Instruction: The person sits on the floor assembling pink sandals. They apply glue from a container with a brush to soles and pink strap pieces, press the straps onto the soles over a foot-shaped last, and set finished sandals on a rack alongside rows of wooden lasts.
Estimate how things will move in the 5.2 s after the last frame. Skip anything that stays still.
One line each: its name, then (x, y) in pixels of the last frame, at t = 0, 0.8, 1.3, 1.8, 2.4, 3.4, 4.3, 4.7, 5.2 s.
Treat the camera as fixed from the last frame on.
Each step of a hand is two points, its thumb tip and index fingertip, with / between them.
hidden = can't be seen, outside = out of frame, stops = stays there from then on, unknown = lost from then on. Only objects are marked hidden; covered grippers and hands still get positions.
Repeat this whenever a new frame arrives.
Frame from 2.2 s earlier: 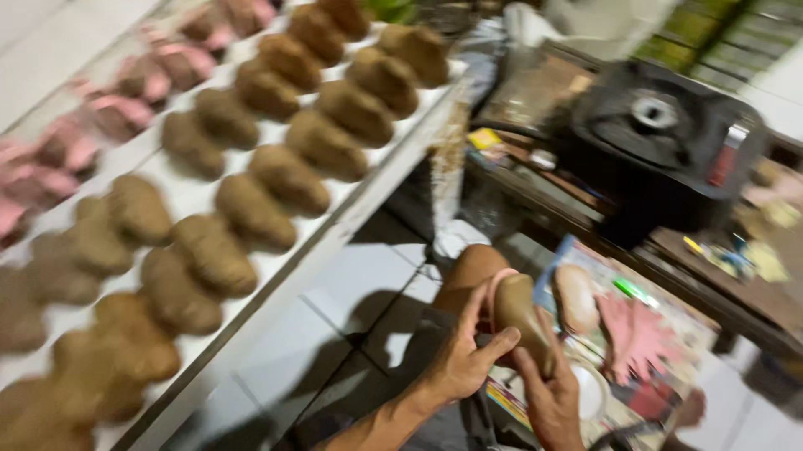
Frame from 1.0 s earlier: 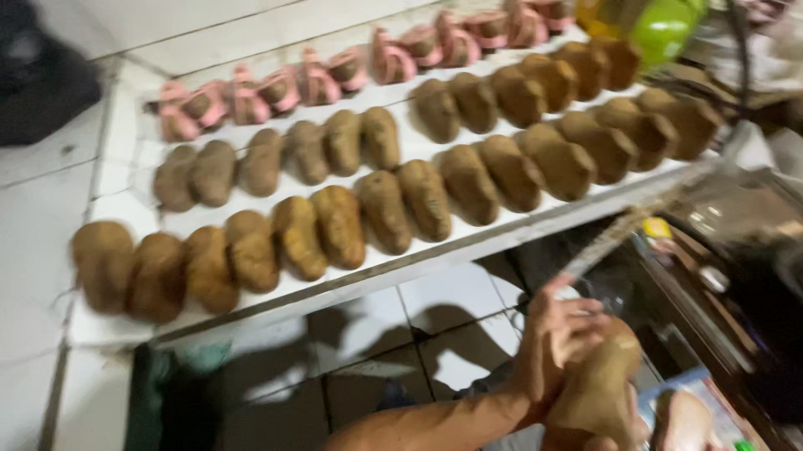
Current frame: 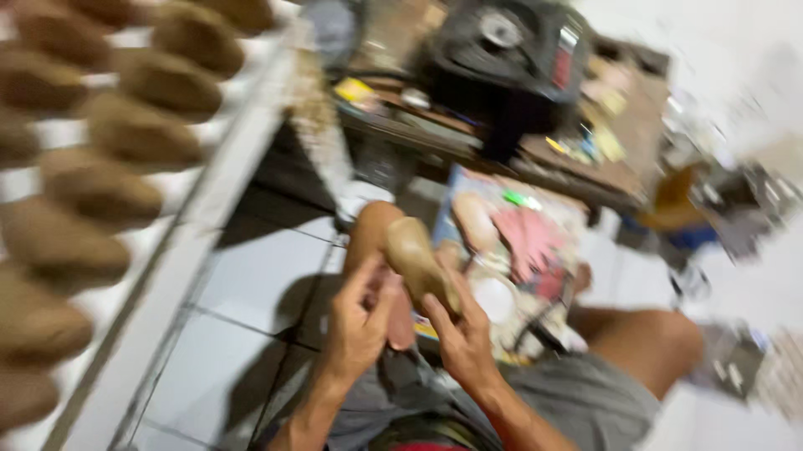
olive-brown wooden last: (420, 266) (550, 256) (503, 257) (488, 247) (566, 254) (347, 254) (24, 443) outside hidden
grey-brown wooden last: outside outside outside outside outside outside outside (358, 226) (495, 300)
pink sandal sole: (400, 319) (400, 319) (400, 319) (400, 319) (400, 319) (400, 319) (400, 319) (397, 307) (394, 296)
left hand: (395, 281)/(378, 250) (345, 274)/(331, 249) (462, 289)/(464, 273) (460, 245)/(470, 236) (388, 277)/(396, 291) outside outside (351, 344)/(316, 298) (391, 288)/(384, 281)
right hand: (429, 299)/(442, 261) (562, 272)/(551, 263) (497, 288)/(521, 261) (475, 314)/(526, 261) (569, 264)/(559, 257) (366, 203)/(357, 191) outside (380, 246)/(350, 226) (497, 313)/(497, 289)

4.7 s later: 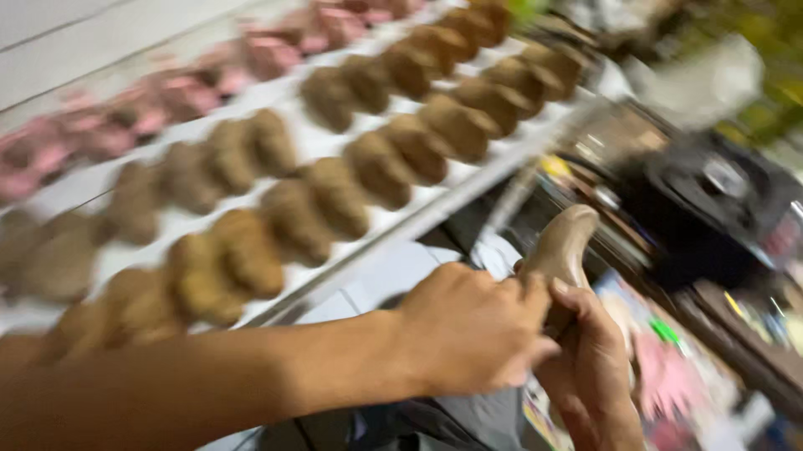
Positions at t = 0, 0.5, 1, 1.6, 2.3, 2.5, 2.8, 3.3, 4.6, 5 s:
grey-brown wooden last: (556, 261) (596, 408) (608, 400) (628, 365) outside (631, 426) (630, 427) (581, 354) (648, 424) outside
pink sandal sole: (515, 327) (510, 342) (631, 349) (663, 396) (656, 411) (671, 379) (667, 382) (615, 355) (698, 390) hidden
pink fan-shaped sandal upper: (665, 373) (665, 373) (665, 373) (665, 373) (665, 373) (665, 373) (665, 373) (665, 373) (748, 433) (671, 444)
left hand: (525, 343)/(509, 293) (515, 333)/(506, 324) (640, 439)/(614, 343) (658, 385)/(628, 329) outside/(660, 402) outside/(664, 364) outside/(660, 369) (605, 379)/(592, 317) outside/(680, 383) outside/(661, 435)
right hand: (573, 285)/(537, 258) (605, 418)/(608, 397) (586, 440)/(651, 426) (601, 430)/(656, 415) outside/(632, 436) outside outside (648, 409)/(640, 423) outside outside/(709, 448)

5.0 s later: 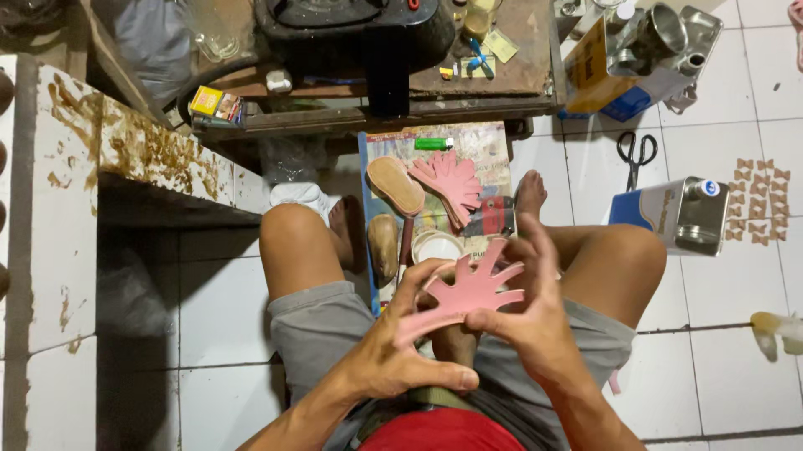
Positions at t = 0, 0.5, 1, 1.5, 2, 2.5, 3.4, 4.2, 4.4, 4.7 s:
grey-brown wooden last: (454, 341) (443, 410) outside outside outside outside outside outside outside outside
pink sandal sole: hidden hidden hidden hidden hidden hidden (424, 406) outside (408, 431) (381, 441)
pink fan-shaped sandal upper: (467, 292) (437, 365) (420, 407) (421, 421) (417, 418) (416, 418) (409, 439) (379, 443) outside outside
left hand: (465, 386)/(460, 287) outside/(462, 349) outside/(451, 396) outside/(421, 413) outside/(413, 405) outside/(415, 410) outside/(398, 421) outside/(370, 413) outside/(361, 420) outside
right hand: (471, 317)/(501, 243) (456, 384)/(439, 347) (434, 438)/(415, 403) outside/(422, 416) outside/(420, 409) (439, 450)/(427, 421) outside/(436, 419) (440, 448)/outside outside outside/(391, 422)

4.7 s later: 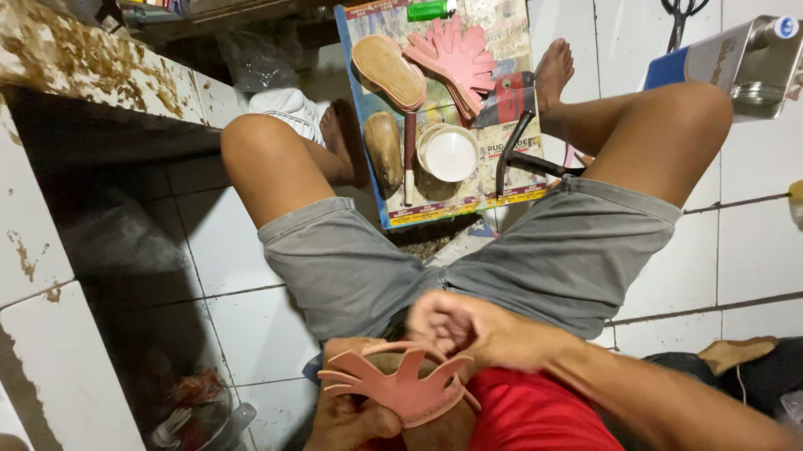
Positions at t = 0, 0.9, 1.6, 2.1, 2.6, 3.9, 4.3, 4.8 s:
grey-brown wooden last: (433, 420) (471, 395) (486, 369) (450, 346) (432, 315) (518, 386) (510, 399) (485, 390)
pink sandal sole: (408, 348) hidden hidden hidden hidden (485, 356) (530, 344) (485, 322)
pink fan-shaped sandal upper: (404, 388) (465, 343) (490, 315) (439, 292) (420, 261) (528, 339) (529, 374) (489, 364)
left hand: (386, 423)/(390, 360) (452, 384)/(448, 322) (442, 326)/(454, 317) (407, 313)/(427, 289) (394, 288)/(406, 278) (470, 338)/(479, 342) (482, 363)/(493, 334) (467, 382)/(468, 300)
right hand: (446, 382)/(415, 332) (480, 368)/(449, 327) (510, 317)/(476, 277) (437, 302)/(421, 269) (420, 269)/(405, 246) (564, 335)/(523, 307) (571, 383)/(532, 340) (510, 379)/(482, 274)

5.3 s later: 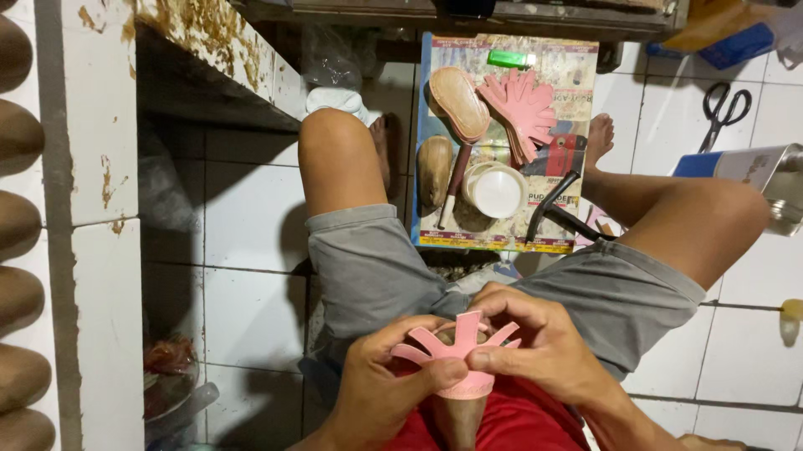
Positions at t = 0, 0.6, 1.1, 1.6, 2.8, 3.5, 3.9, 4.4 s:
grey-brown wooden last: (460, 403) (458, 411) (462, 418) (460, 419) (467, 419) (477, 450) (458, 415) (444, 415)
pink sandal sole: (454, 330) (461, 338) (483, 342) (480, 344) (486, 355) (487, 439) (456, 354) (430, 344)
pink fan-shaped sandal upper: (462, 361) (470, 370) (472, 378) (471, 380) (481, 392) outside (468, 389) (432, 382)
left hand: (453, 370)/(451, 337) (462, 378)/(456, 343) (463, 388)/(449, 336) (462, 393)/(443, 341) (466, 410)/(462, 358) outside/(468, 419) (449, 404)/(444, 340) (410, 387)/(414, 345)
right hand: (473, 361)/(469, 329) (470, 315)/(479, 321) (466, 325)/(477, 331) (467, 325)/(477, 333) (488, 353)/(490, 334) outside/(505, 429) (541, 362)/(480, 339) (469, 346)/(462, 350)

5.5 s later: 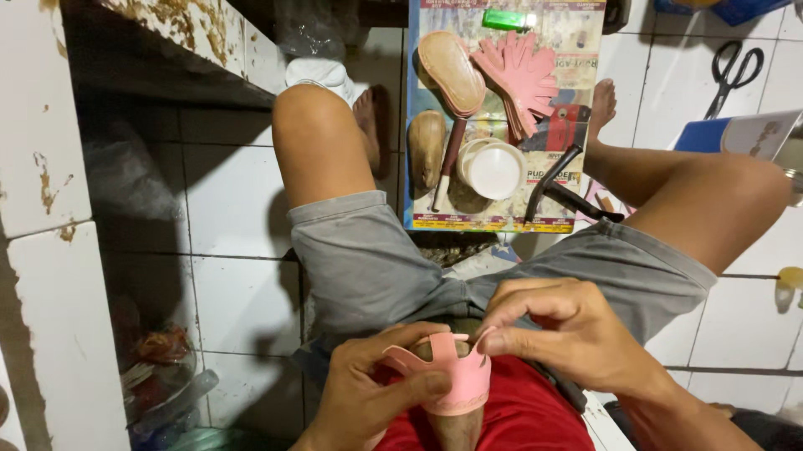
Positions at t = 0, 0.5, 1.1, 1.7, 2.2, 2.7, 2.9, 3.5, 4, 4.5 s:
grey-brown wooden last: (457, 411) (461, 421) (493, 417) (493, 420) (473, 416) (478, 410) (462, 370) (471, 289) hidden hidden
pink sandal sole: (454, 337) (472, 337) (493, 338) (509, 363) hidden hidden hidden hidden hidden hidden
pink fan-shaped sandal upper: (454, 376) (476, 412) (500, 375) (503, 402) (476, 390) (489, 387) (465, 351) (489, 278) (526, 351) hidden
pink Y-shaped strap with brown tab: hidden hidden hidden hidden hidden hidden hidden (624, 299) (624, 299) (611, 279)
left hand: (442, 385)/(445, 337) (459, 432)/(465, 384) (486, 396)/(466, 360) (480, 370)/(526, 290) (456, 364)/(456, 366) (474, 365)/(488, 337) (453, 365)/(449, 340) (478, 326)/(498, 250) (542, 289)/(559, 295) outside
right hand: (495, 345)/(490, 336) (492, 378)/(461, 353) (527, 378)/(506, 331) (540, 406)/(514, 331) (502, 400)/(504, 273) (505, 409)/(514, 288) (474, 372)/(485, 279) (639, 250)/(619, 268) (616, 267)/(612, 269) (642, 263)/(646, 270)

